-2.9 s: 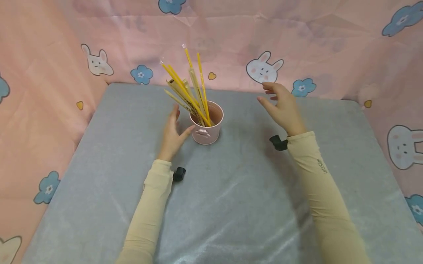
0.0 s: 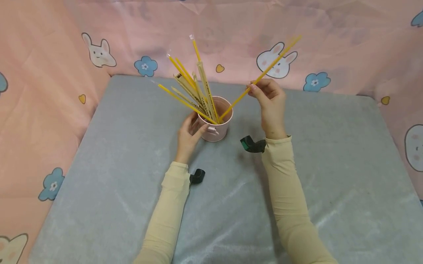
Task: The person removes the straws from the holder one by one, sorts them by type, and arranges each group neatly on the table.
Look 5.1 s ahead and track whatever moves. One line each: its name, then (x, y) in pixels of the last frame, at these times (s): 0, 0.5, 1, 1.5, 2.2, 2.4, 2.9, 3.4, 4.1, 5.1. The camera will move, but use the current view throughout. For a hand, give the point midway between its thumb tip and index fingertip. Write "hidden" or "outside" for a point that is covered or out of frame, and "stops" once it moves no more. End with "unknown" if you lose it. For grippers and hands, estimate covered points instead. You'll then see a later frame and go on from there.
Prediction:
yellow straw in clear wrapper: (258, 80) (284, 84) (305, 91) (275, 110) (252, 126) (248, 129) (242, 136) (241, 139) stops
left hand: (209, 118) (208, 119) (208, 118) (208, 118) (208, 117) (208, 118) (208, 118) (208, 118) (215, 117) (219, 117)
right hand: (256, 85) (283, 87) (302, 92) (279, 107) (256, 122) (252, 126) (247, 133) (245, 136) stops

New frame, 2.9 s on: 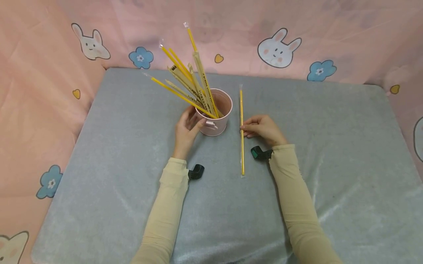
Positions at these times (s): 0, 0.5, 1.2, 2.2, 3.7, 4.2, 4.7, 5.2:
left hand: (206, 112) (206, 112) (213, 111) stops
right hand: (247, 127) (246, 130) (246, 130) (246, 131) (247, 113) (234, 91) (219, 81) (214, 87)

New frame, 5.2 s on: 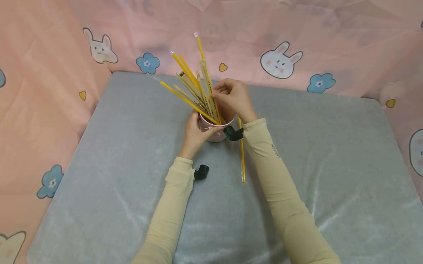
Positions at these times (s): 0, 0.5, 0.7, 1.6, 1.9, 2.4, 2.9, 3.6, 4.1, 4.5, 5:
yellow straw in clear wrapper: (209, 81) (210, 81) (214, 80) (258, 96) (270, 95) (286, 93) (296, 90) (308, 89) (281, 104) (261, 118) (254, 126)
right hand: (219, 94) (218, 96) (221, 94) (251, 103) (261, 102) (273, 99) (284, 97) (294, 98) (280, 114) (263, 125) (258, 128)

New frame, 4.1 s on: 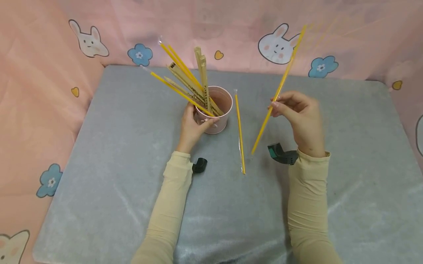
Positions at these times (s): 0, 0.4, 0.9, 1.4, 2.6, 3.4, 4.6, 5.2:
yellow straw in clear wrapper: (279, 92) (258, 107) (251, 117) (247, 124) (244, 128) (247, 130) (246, 132) (243, 131)
right hand: (278, 103) (261, 115) (256, 119) (252, 124) (248, 128) (252, 128) (249, 130) (249, 130)

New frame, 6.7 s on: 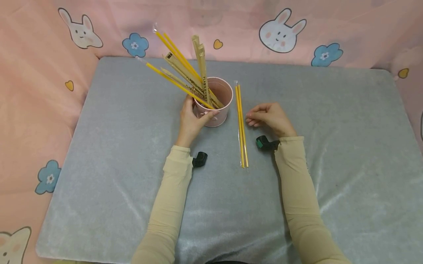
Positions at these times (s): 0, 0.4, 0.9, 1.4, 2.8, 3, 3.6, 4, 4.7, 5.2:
yellow straw in clear wrapper: (192, 68) (192, 68) (192, 68) (192, 68) (192, 68) (190, 74) (199, 74) (232, 65) (268, 72) (288, 70)
right hand: (252, 116) (253, 108) (235, 90) (218, 78) (203, 77) (203, 80) (208, 80) (233, 72) (263, 78) (279, 76)

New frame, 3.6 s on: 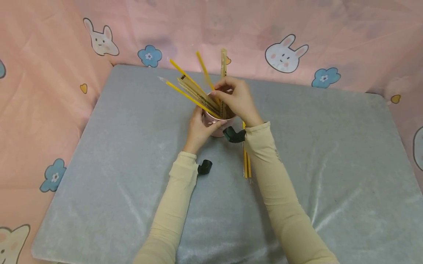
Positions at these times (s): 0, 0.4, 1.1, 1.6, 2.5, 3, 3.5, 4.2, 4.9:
yellow straw in clear wrapper: (211, 85) (244, 79) (277, 88) (294, 87) (314, 86) (277, 113) (263, 123) (256, 131) (252, 138)
right hand: (219, 91) (243, 86) (271, 92) (285, 91) (307, 93) (280, 116) (267, 123) (261, 129) (256, 134)

